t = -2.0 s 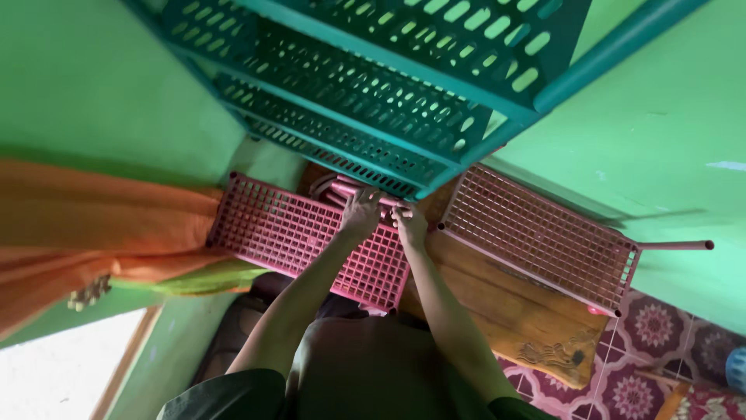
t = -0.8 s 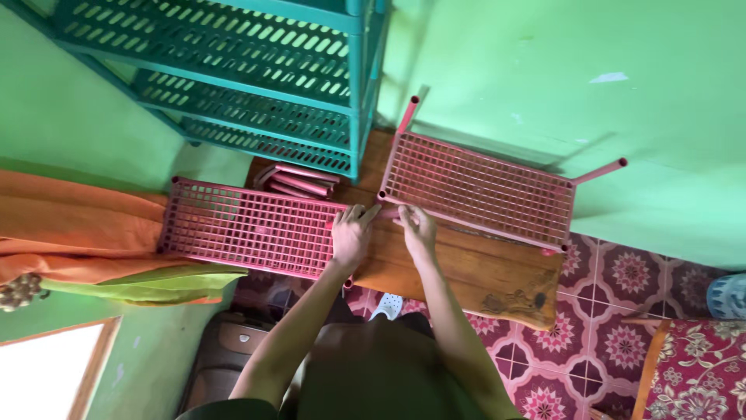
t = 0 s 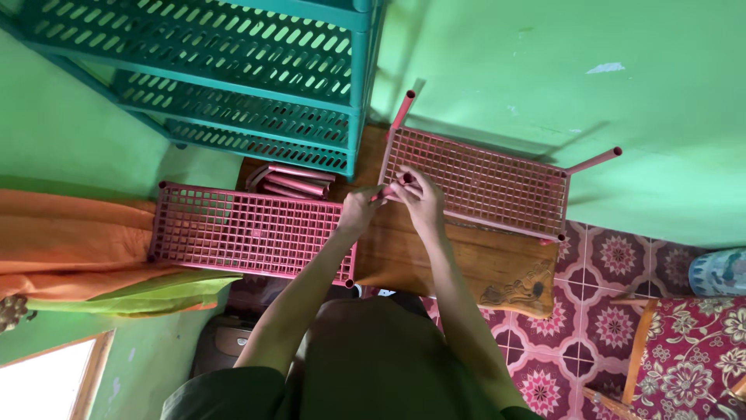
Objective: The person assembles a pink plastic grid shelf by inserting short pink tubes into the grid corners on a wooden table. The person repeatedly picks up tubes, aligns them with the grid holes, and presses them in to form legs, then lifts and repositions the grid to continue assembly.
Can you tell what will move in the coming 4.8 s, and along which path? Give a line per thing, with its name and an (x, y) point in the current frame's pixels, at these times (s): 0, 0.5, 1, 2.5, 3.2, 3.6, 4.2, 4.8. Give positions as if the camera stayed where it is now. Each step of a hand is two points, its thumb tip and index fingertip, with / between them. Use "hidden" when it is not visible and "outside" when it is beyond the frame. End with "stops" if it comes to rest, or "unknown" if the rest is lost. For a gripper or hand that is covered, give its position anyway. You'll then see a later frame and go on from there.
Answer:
short pink tube: hidden hidden hidden (292, 174) (304, 184) (319, 190) (417, 269) (502, 306)
left hand: (385, 199)/(385, 186) (385, 191)/(387, 177) (385, 190)/(384, 176) (308, 191)/(308, 173) (304, 189)/(303, 174) (309, 191)/(304, 180) (408, 277)/(397, 266) (476, 306)/(469, 298)
right hand: (395, 183)/(401, 167) (392, 173)/(398, 159) (386, 172)/(390, 158) (340, 192)/(341, 192) (322, 187)/(324, 186) (343, 193)/(345, 193) (425, 261)/(421, 256) (504, 301)/(506, 293)

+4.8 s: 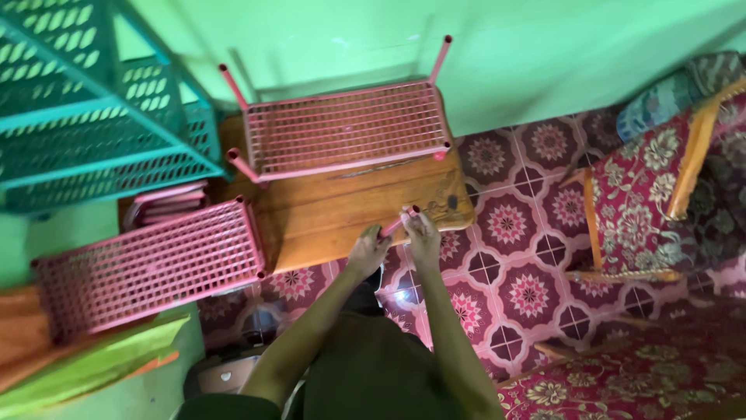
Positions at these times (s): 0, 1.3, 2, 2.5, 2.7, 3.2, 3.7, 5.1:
short pink tube: (397, 223) (463, 132) (460, 129) (454, 127) (454, 128) (458, 112) stops
left hand: (389, 237)/(383, 233) (454, 150)/(451, 129) (455, 143)/(452, 135) (449, 141)/(446, 136) (449, 143)/(446, 136) (420, 164)/(418, 168) (337, 224)/(335, 238) (231, 225)/(203, 212)
right hand: (403, 218)/(405, 210) (469, 123)/(467, 114) (461, 126)/(463, 118) (459, 123)/(461, 115) (462, 128)/(461, 119) (439, 159)/(440, 156) (353, 203)/(364, 207) (246, 210)/(256, 182)

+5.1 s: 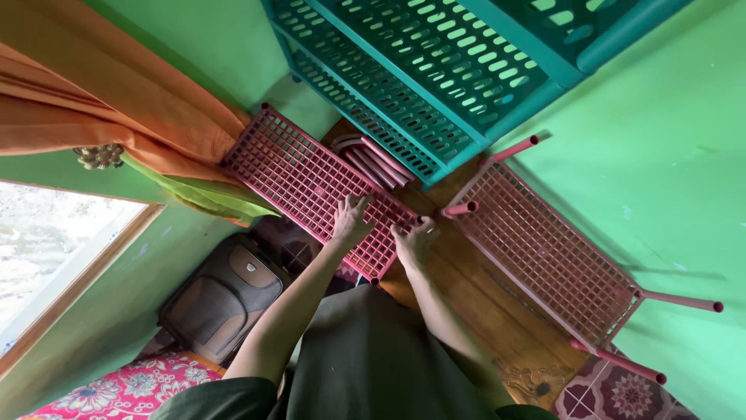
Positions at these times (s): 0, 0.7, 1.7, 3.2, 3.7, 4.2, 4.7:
pink plastic grid panel: (321, 190) (321, 193) (342, 212) (505, 375) (584, 414) (650, 346) (639, 299)
left hand: (376, 222)/(372, 192) (375, 213)/(374, 200) (321, 212)/(287, 202) (442, 364)/(452, 359) (491, 379)/(499, 367) (491, 276)/(483, 264) (508, 175)/(507, 170)
right hand: (395, 225)/(425, 218) (410, 219)/(407, 217) (449, 258)/(439, 255) outside/(483, 419) (526, 412)/(529, 408) (600, 356)/(604, 351) (593, 313)/(595, 311)

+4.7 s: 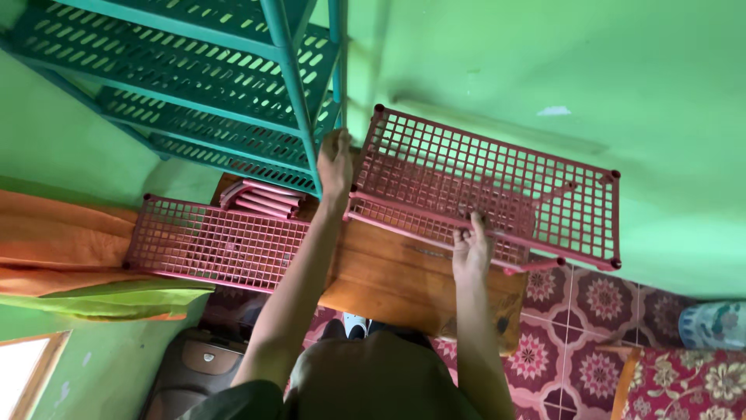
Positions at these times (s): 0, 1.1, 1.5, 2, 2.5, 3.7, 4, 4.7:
left hand: (343, 135)/(346, 132) (382, 104)/(379, 108) (378, 109)/(377, 115) (383, 107)/(386, 110) (382, 104)/(385, 109) (354, 183)/(359, 189) (354, 187)/(359, 190) (373, 114)/(370, 104)
right hand: (477, 217)/(481, 214) (473, 212)/(474, 213) (469, 209)/(475, 208) (475, 206)/(478, 205) (473, 214)/(480, 210) (467, 215)/(473, 213) (465, 218)/(468, 217) (457, 211)/(454, 216)

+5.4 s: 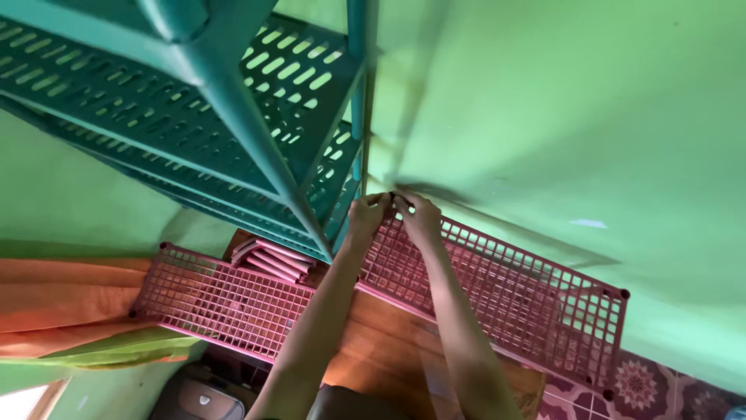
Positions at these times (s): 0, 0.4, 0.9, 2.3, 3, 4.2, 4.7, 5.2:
pink plastic grid panel: (492, 292) (487, 289) (478, 286) (461, 296) (457, 297) (475, 313) (485, 323) (481, 319)
left hand: (388, 192)/(386, 193) (388, 195)/(388, 194) (390, 195)/(384, 195) (537, 409)/(526, 378) (547, 393)/(546, 380) (570, 389)/(561, 373) (569, 395)/(551, 363) (566, 391)/(556, 365)
right hand: (394, 195)/(395, 186) (397, 195)/(396, 188) (422, 237)/(428, 222) outside (591, 380)/(573, 344) (585, 373)/(583, 345) (595, 402)/(595, 351) (589, 392)/(589, 344)

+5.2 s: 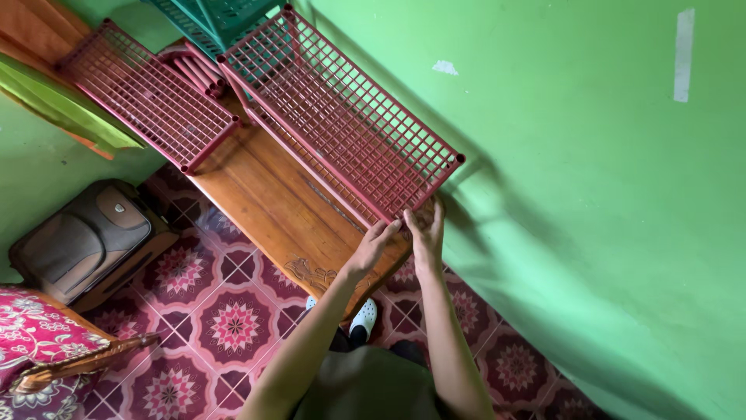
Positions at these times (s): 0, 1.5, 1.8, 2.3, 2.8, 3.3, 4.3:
pink plastic grid panel: (339, 117) (340, 120) (340, 120) (349, 133) (347, 133) (347, 132) (340, 157)
left hand: (394, 223)/(402, 216) (432, 249)/(428, 257) (458, 199)/(443, 189) (443, 178)/(443, 177) (449, 171)/(449, 174) (453, 172)/(452, 176) (327, 248)/(326, 269)
right hand: (405, 211)/(429, 189) (459, 197)/(449, 193) (474, 165)/(465, 158) (460, 161)/(456, 158) (461, 160)/(457, 157) (461, 167)/(455, 164) (353, 243)/(355, 243)

